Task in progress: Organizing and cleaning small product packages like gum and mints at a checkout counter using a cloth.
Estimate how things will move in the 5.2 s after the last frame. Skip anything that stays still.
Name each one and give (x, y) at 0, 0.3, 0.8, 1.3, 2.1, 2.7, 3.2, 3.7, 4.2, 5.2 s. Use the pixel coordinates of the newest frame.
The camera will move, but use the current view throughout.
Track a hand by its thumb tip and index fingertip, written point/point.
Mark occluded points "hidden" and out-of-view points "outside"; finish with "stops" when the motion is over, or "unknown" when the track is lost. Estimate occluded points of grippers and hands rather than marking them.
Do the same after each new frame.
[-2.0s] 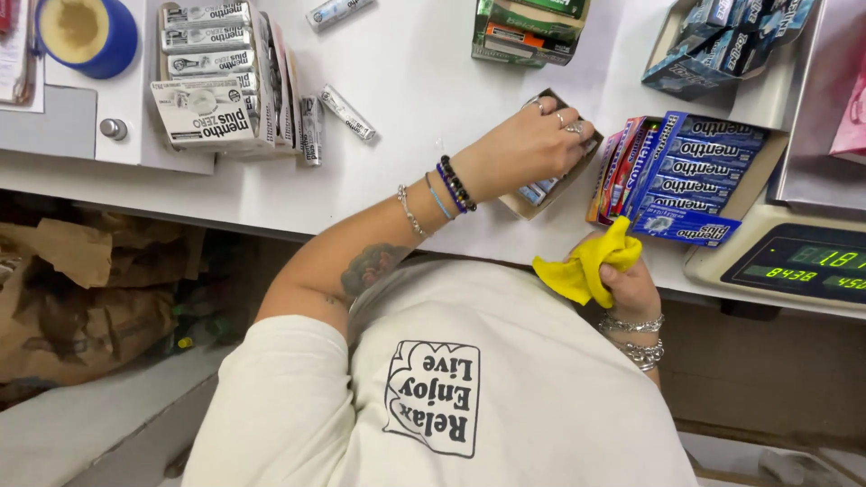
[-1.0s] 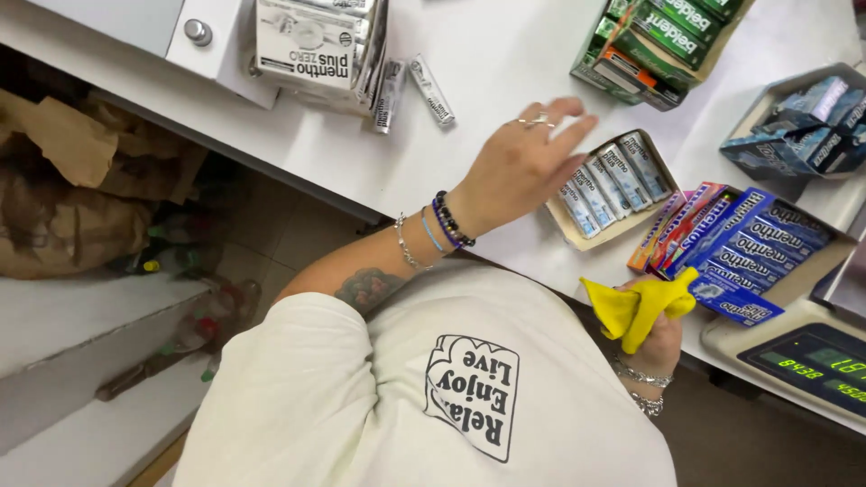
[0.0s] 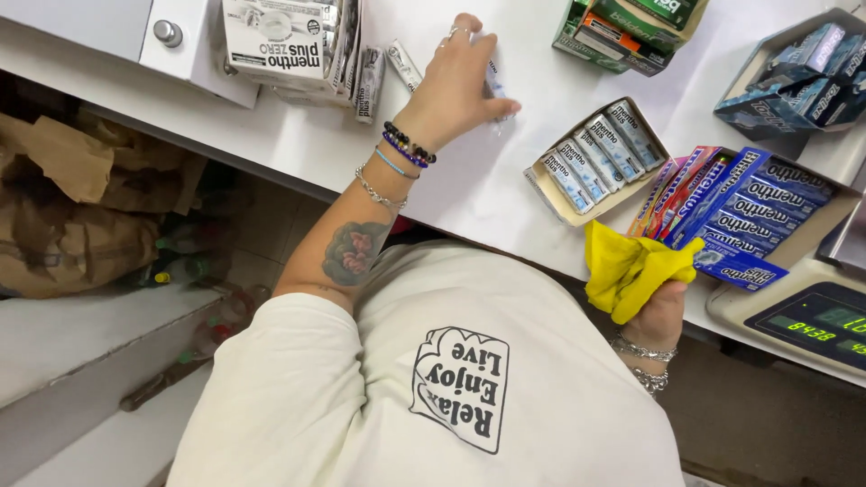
yellow cloth: (633, 268) (635, 271) (627, 236) (611, 269) (606, 276) (604, 271) (614, 231) (624, 247) (629, 270) (617, 280)
light blue mint roll: (495, 89) (503, 91) (551, 137) (604, 189) (611, 161) stops
white mint roll: (405, 68) (405, 68) (405, 68) (405, 68) (405, 68) (440, 87) (506, 153) (613, 259) (589, 202) (584, 164)
left hand: (515, 107)/(486, 68) (516, 123)/(503, 44) (604, 235)/(650, 184) (610, 221)/(619, 142) (540, 115)/(516, 78) (464, 109)/(434, 41) (600, 221)/(638, 184) (603, 320)/(629, 182) (555, 238)/(617, 176) (565, 175)/(596, 151)
right hand: (684, 289)/(658, 229) (702, 293)/(676, 220) (604, 229)/(619, 188) (615, 260)/(612, 257) (615, 278)/(600, 258) (654, 282)/(599, 247) (576, 227)/(601, 196) (641, 245)/(634, 197) (622, 269)/(635, 242) (622, 281)/(620, 265)

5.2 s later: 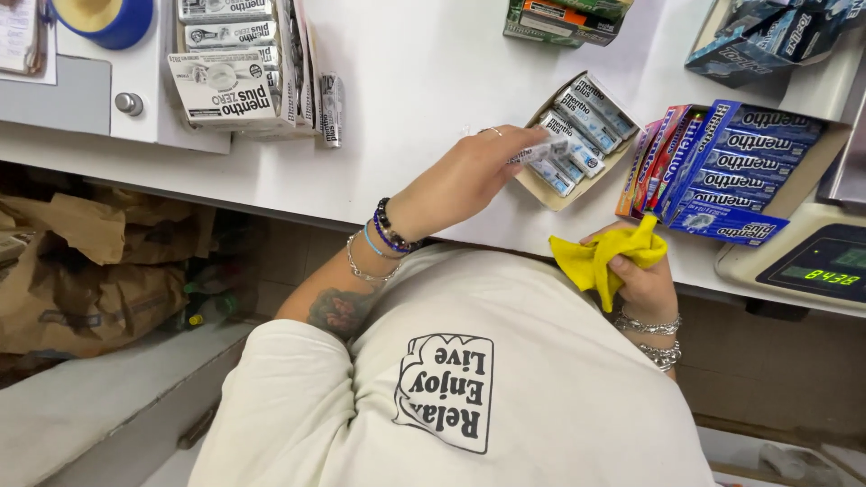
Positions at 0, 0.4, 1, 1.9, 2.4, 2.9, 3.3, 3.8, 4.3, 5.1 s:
yellow cloth: (606, 257) (608, 257) (615, 256) (588, 246) (592, 211) (610, 207) (576, 256) (608, 258) stops
white mint roll: (537, 152) (543, 184) (529, 183) (529, 183) hidden hidden hidden hidden hidden hidden
white mint roll: (332, 111) (332, 111) (332, 111) (432, 158) (502, 162) (568, 253) (552, 203) (533, 165) (542, 183) (532, 184)
left hand: (522, 165)/(548, 136) (538, 177)/(543, 172) (440, 149)/(438, 106) (417, 190)/(444, 120) (511, 217)/(501, 93) (579, 286)/(577, 172) (554, 256)/(557, 136) (541, 176)/(559, 123) (530, 200)/(545, 179) (519, 151)/(514, 152)
right hand: (611, 258)/(607, 242) (615, 258)/(607, 241) (627, 262)/(608, 233) (640, 259)/(584, 204) (631, 238)/(619, 156) (627, 191)/(628, 176) (570, 255)/(571, 240) (616, 257)/(610, 252) (608, 261)/(601, 253) (608, 259)/(598, 245)

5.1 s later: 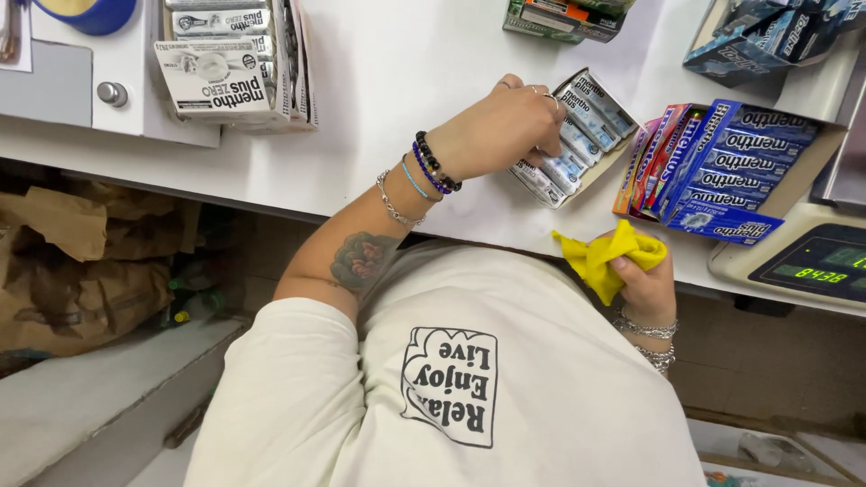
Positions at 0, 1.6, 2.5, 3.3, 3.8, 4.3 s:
yellow cloth: (609, 256) (608, 248) outside outside outside outside
white and light blue Mentho Plus box: (574, 138) (564, 137) outside outside outside outside
left hand: (525, 149)/(522, 150) (541, 193)/(558, 109) (658, 485)/(798, 455) outside outside outside
right hand: (612, 258)/(602, 243) (653, 231)/(627, 218) outside/(700, 441) outside outside outside

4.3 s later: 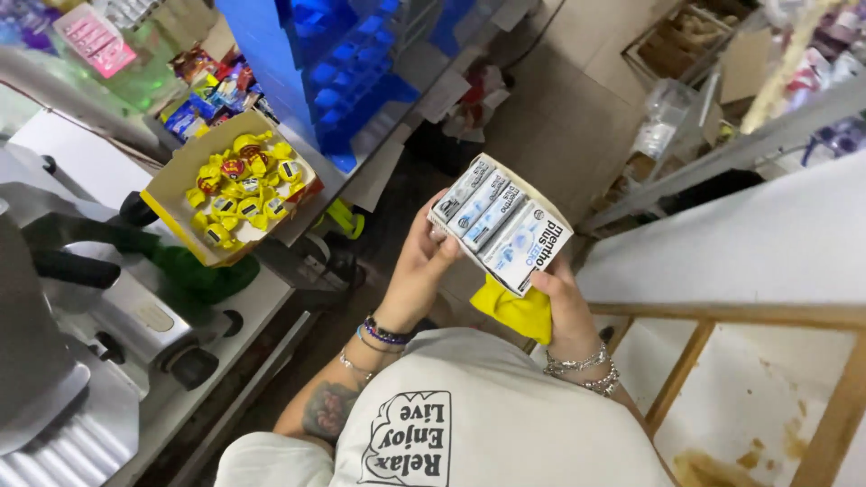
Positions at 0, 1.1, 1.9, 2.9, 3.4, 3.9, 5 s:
yellow cloth: (517, 308) (523, 30) (500, 9) (479, 58) (413, 286) outside outside
white and light blue Mentho Plus box: (499, 223) outside outside outside hidden hidden hidden
left hand: (454, 238)/(451, 198) outside outside (450, 50)/(436, 58) (405, 316)/(401, 312) outside outside
right hand: (529, 275)/(527, 232) outside outside (460, 28)/(426, 33) (392, 264)/(371, 302) outside outside

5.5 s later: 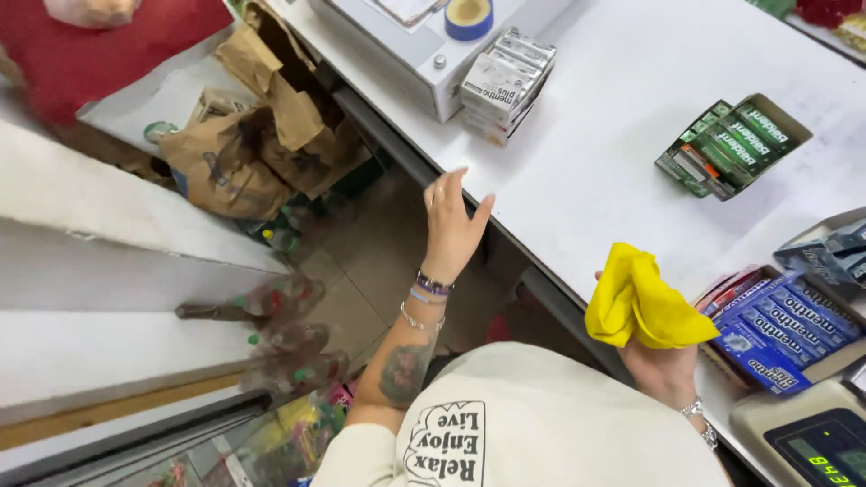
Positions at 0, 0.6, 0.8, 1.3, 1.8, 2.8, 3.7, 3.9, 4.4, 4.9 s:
yellow cloth: (641, 302) (620, 233) (634, 257) (625, 299) (601, 305) (601, 304) (630, 315) (653, 316) (657, 319) (605, 314)
white and grey Mentho Plus box: (507, 78) (510, 115) (510, 146) (553, 260) (572, 251) (580, 244) (550, 267) (564, 249) (635, 280) (632, 366)
bunch of white and grey mint rolls: (513, 64) (516, 48) (521, 70) (567, 203) (599, 191) (617, 185) stops
left hand: (492, 198)/(467, 173) (506, 112)/(467, 48) (502, 126)/(472, 54) (540, 201)/(542, 166) (582, 167)/(558, 160) (582, 142)/(582, 135) (509, 217)/(556, 178) (523, 197)/(557, 146) (588, 237)/(618, 184) (584, 319)/(604, 292)
right hand: (669, 301)/(627, 271) (616, 230)/(603, 207) (612, 242)/(608, 222) (612, 281)/(626, 263) (604, 292)/(625, 274) (637, 296)/(640, 276) (663, 319)/(664, 297) (686, 335)/(689, 300) (677, 328)/(709, 332) (618, 308)/(627, 297)

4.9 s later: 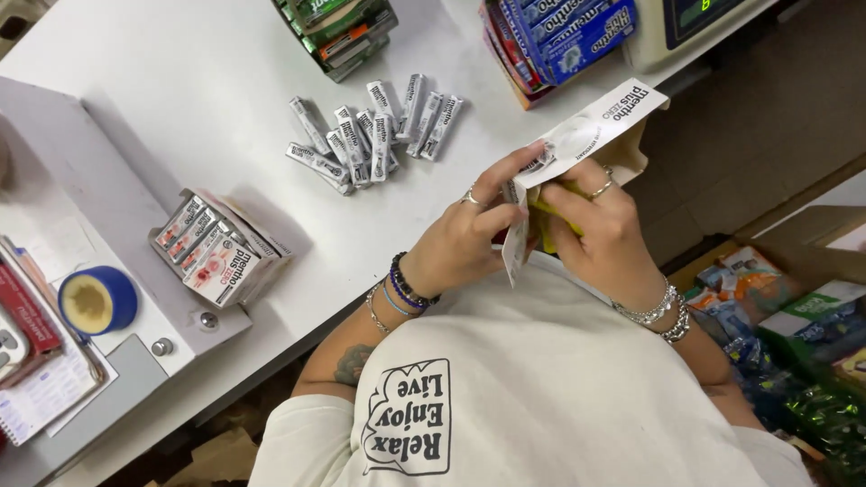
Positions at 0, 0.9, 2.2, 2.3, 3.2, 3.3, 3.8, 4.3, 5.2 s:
yellow cloth: (548, 219) (668, 160) (603, 223) (602, 222) (635, 200) (610, 199) (547, 194) (611, 215) (619, 195)
white and grey Mentho Plus box: (585, 156) (564, 162) (595, 193) (593, 194) (458, 215) (444, 221) (411, 216) (503, 175) (486, 152)
left hand: (544, 232)/(523, 217) (533, 232)/(494, 174) (522, 255)/(526, 281) (524, 256)/(524, 279) (442, 255)/(399, 180) (425, 261)/(383, 188) (366, 241)/(358, 217) (460, 148)/(460, 132) (465, 154)/(452, 166)
right hand: (543, 200)/(531, 188) (687, 174)/(661, 143) (642, 175)/(639, 179) (638, 179)/(634, 173) (653, 183)/(647, 158) (619, 184)/(604, 158) (550, 181)/(530, 147) (581, 212)/(575, 134) (615, 180)/(621, 143)

